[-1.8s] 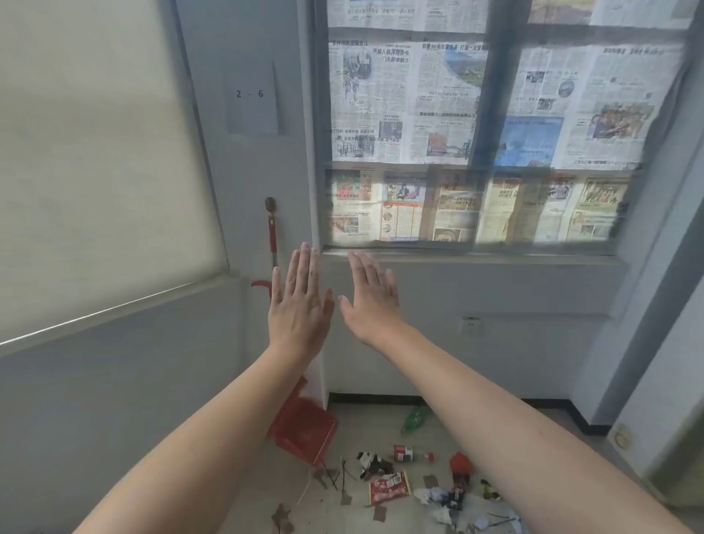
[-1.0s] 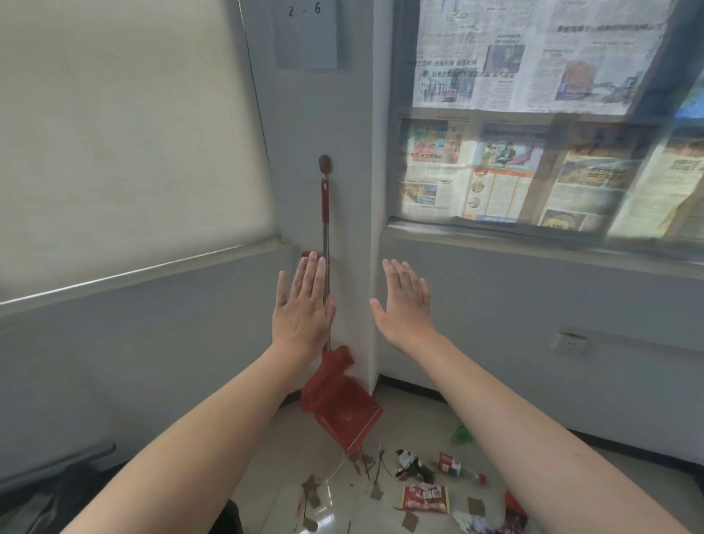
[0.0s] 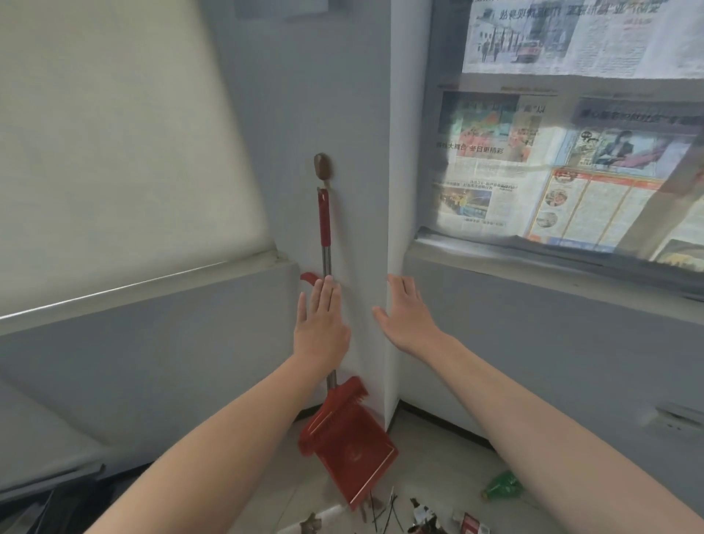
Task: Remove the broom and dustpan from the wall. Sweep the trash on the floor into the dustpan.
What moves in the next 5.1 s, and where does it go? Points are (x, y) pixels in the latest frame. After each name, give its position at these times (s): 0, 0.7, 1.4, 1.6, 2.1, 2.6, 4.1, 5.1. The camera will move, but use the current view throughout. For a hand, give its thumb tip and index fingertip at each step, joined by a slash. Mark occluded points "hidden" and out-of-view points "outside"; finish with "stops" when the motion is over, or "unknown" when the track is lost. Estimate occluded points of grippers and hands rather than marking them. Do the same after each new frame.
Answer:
red broom with metal shaft: (328, 270) (318, 272) (315, 267) (310, 263) (310, 285) (336, 370) outside outside
red long-handled dustpan: (354, 451) (354, 451) (328, 356) (322, 351) (318, 380) (353, 439) outside outside
left hand: (337, 318)/(332, 278) (313, 280)/(317, 258) (314, 288)/(322, 279) (309, 282)/(316, 276) (325, 313)/(320, 308) (340, 355)/(335, 351) outside outside
right hand: (375, 307)/(388, 278) (321, 254)/(331, 252) (314, 242)/(318, 246) (307, 237)/(312, 241) (310, 261)/(313, 263) (337, 353)/(334, 349) outside outside

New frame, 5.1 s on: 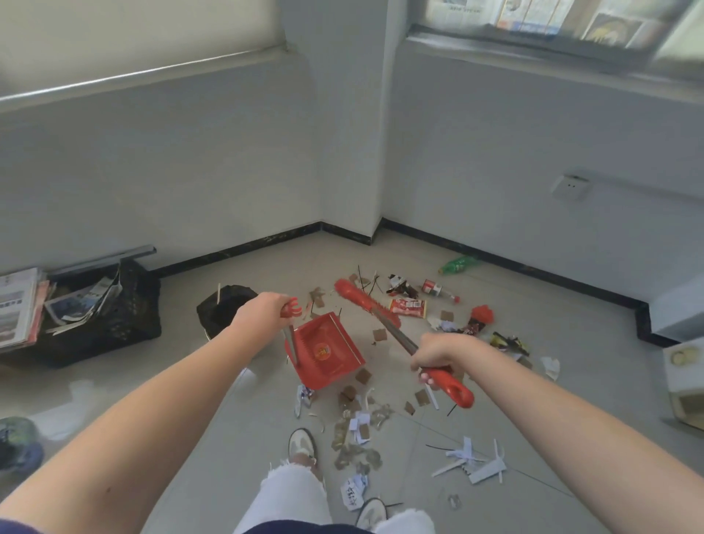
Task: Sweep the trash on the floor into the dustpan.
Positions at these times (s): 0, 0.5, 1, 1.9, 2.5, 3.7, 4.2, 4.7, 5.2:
red broom with metal shaft: (396, 333) (384, 334) (324, 308) (318, 306) (295, 456) (376, 265) (374, 289) (347, 391) (314, 371)
red long-handled dustpan: (323, 351) (318, 375) (258, 386) (242, 415) (226, 441) hidden (247, 447) stops
pile of wrappers and paper scraps: (407, 369) (407, 369) (407, 369) (380, 349) (340, 406) (343, 370) (347, 358) (318, 387) (380, 407)
left hand: (292, 318)/(287, 314) (251, 323)/(239, 325) (186, 351)/(173, 362) (133, 416)/(129, 408) (127, 450)/(113, 453) unknown
right hand: (420, 366)/(418, 356) (410, 369)/(408, 369) (343, 336)/(343, 337) (336, 319)/(334, 321) (318, 500)/(312, 490) (388, 287)/(387, 288) (391, 312)/(387, 305) (363, 423)/(359, 422) (325, 413)/(332, 418)

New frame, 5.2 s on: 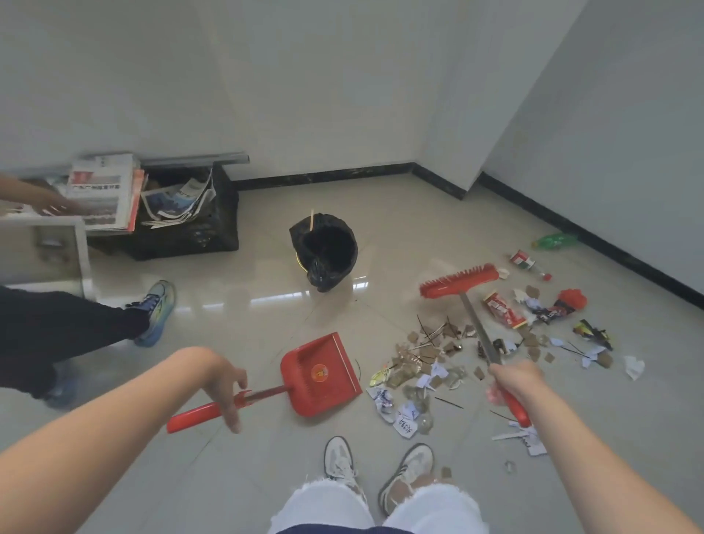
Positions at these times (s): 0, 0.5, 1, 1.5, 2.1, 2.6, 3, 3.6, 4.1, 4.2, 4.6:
red broom with metal shaft: (480, 330) (530, 373) (624, 355) (687, 293) (599, 315) (542, 343) (603, 272) (575, 267) (513, 295) (505, 303) (502, 362)
red long-handled dustpan: (319, 374) (312, 380) (377, 341) (441, 298) (434, 294) (398, 282) (398, 288) (395, 263) (385, 262) (384, 265) (387, 275)
clear bottle with red label: (529, 264) (529, 264) (529, 264) (529, 264) (515, 248) (461, 219) stops
pile of wrappers and paper scraps: (429, 369) (429, 369) (429, 369) (429, 369) (458, 352) (430, 356) (438, 352) (438, 352) (439, 350) (435, 349) (435, 366)
left hand: (240, 431)/(239, 388) (269, 390)/(265, 385) (412, 316)/(398, 312) (537, 240)/(526, 238) (517, 216)/(506, 218) (457, 213)/(452, 214) (446, 208)/(439, 211) (450, 194)/(443, 192) (439, 197)/(430, 198) (432, 201)/(421, 202) (428, 210)/(419, 209)
right hand: (494, 376)/(498, 383) (559, 443)/(554, 434) (649, 416)/(659, 413) (694, 331)/(690, 325) (605, 351)/(595, 345) (572, 405)/(554, 377) (622, 314)/(608, 297) (578, 297)/(568, 295) (525, 330)/(518, 314) (524, 346)/(514, 329) (553, 424)/(535, 394)

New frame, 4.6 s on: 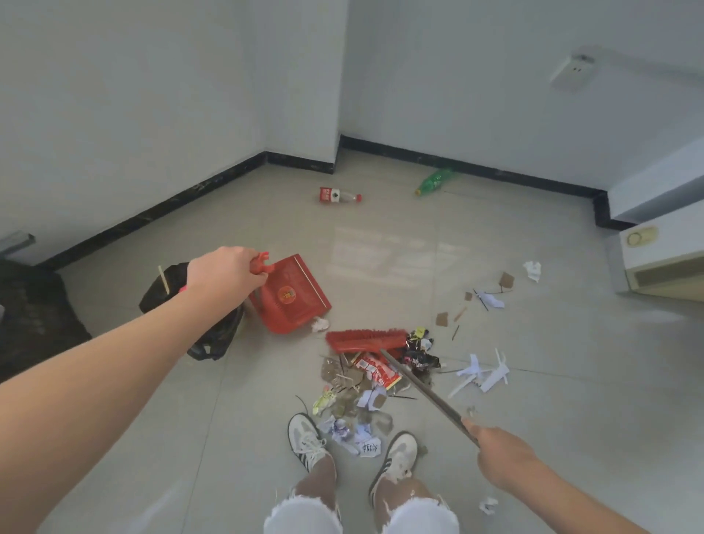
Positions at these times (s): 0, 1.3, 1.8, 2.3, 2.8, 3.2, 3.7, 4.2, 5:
red broom with metal shaft: (424, 389) (628, 288) (562, 335) (492, 465) (591, 496) (571, 498) outside outside outside
red long-handled dustpan: (288, 294) hidden (479, 283) (423, 329) (408, 361) (433, 396) (395, 452) (343, 527) outside
pile of wrappers and paper scraps: (368, 385) (458, 353) (446, 371) (407, 412) (403, 446) (403, 446) (382, 435) (337, 429) (337, 429)
right hand: (491, 448)/(465, 411) (630, 317)/(629, 311) (574, 385)/(559, 373) outside/(499, 495) outside outside outside outside outside

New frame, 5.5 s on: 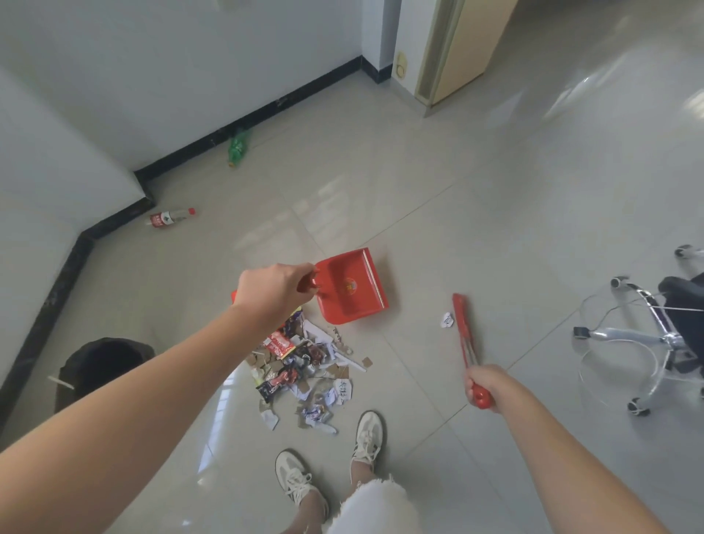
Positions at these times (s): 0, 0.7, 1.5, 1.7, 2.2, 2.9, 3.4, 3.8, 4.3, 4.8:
red broom with metal shaft: (469, 352) (314, 407) (332, 249) (346, 199) (300, 112) (199, 40) (207, 24) (215, 32) (205, 64) (222, 133)
red long-handled dustpan: (350, 286) (152, 296) (222, 244) (252, 203) (220, 134) (143, 73) (149, 51) (151, 52) (141, 83) (104, 157)
green plastic bottle: (238, 149) (238, 149) (238, 149) (238, 149) (238, 149) (238, 149) (238, 143) (242, 150) (249, 178) (259, 210)
left hand: (311, 280)/(312, 273) (92, 312)/(89, 303) (164, 233)/(157, 235) (184, 200)/(177, 201) (173, 122)/(168, 130) (114, 69)/(112, 74) (127, 57)/(123, 65) (137, 61)/(134, 67) (126, 90)/(124, 99) (70, 164)/(67, 177)
right hand: (476, 391)/(471, 382) (346, 438)/(338, 432) (369, 274)/(352, 271) (385, 221)/(366, 221) (336, 127)/(320, 136) (226, 30)/(214, 38) (228, 11)/(221, 24) (237, 17)/(230, 33) (231, 51)/(222, 65) (251, 125)/(242, 132)

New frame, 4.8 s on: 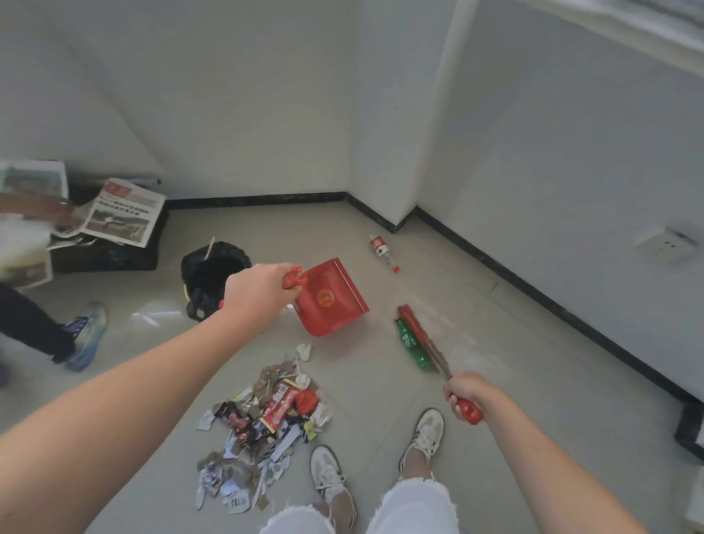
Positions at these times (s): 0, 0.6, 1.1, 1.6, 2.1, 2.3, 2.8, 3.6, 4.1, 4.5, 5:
red broom with metal shaft: (437, 361) (362, 401) (421, 317) (422, 231) (388, 244) (376, 259) (319, 359) (253, 491) outside outside outside
red long-handled dustpan: (327, 297) (269, 318) (299, 299) (343, 260) (311, 267) (282, 279) (172, 363) outside outside outside outside
green plastic bottle: (414, 345) (342, 380) (336, 388) (336, 388) (336, 388) (336, 388) (336, 388) (300, 438) (275, 484) outside outside
clear bottle with red label: (384, 252) (384, 252) (384, 252) (386, 225) (363, 244) (350, 259) (288, 352) (220, 466) (191, 507) outside outside
pile of wrappers and paper scraps: (262, 429) (262, 429) (262, 429) (262, 429) (262, 429) (262, 429) (262, 429) outside outside outside outside
left hand: (300, 281)/(292, 278) (230, 298)/(228, 287) (267, 276)/(263, 279) (313, 268)/(306, 266) (267, 279)/(262, 276) (240, 291)/(235, 290) (107, 379)/(106, 370) outside outside outside outside
right hand: (458, 401)/(447, 385) (390, 438)/(377, 417) (447, 347)/(439, 338) (445, 252)/(440, 247) (409, 264)/(400, 262) (400, 284)/(391, 279) (351, 385)/(342, 376) (287, 531)/(274, 532) outside outside outside

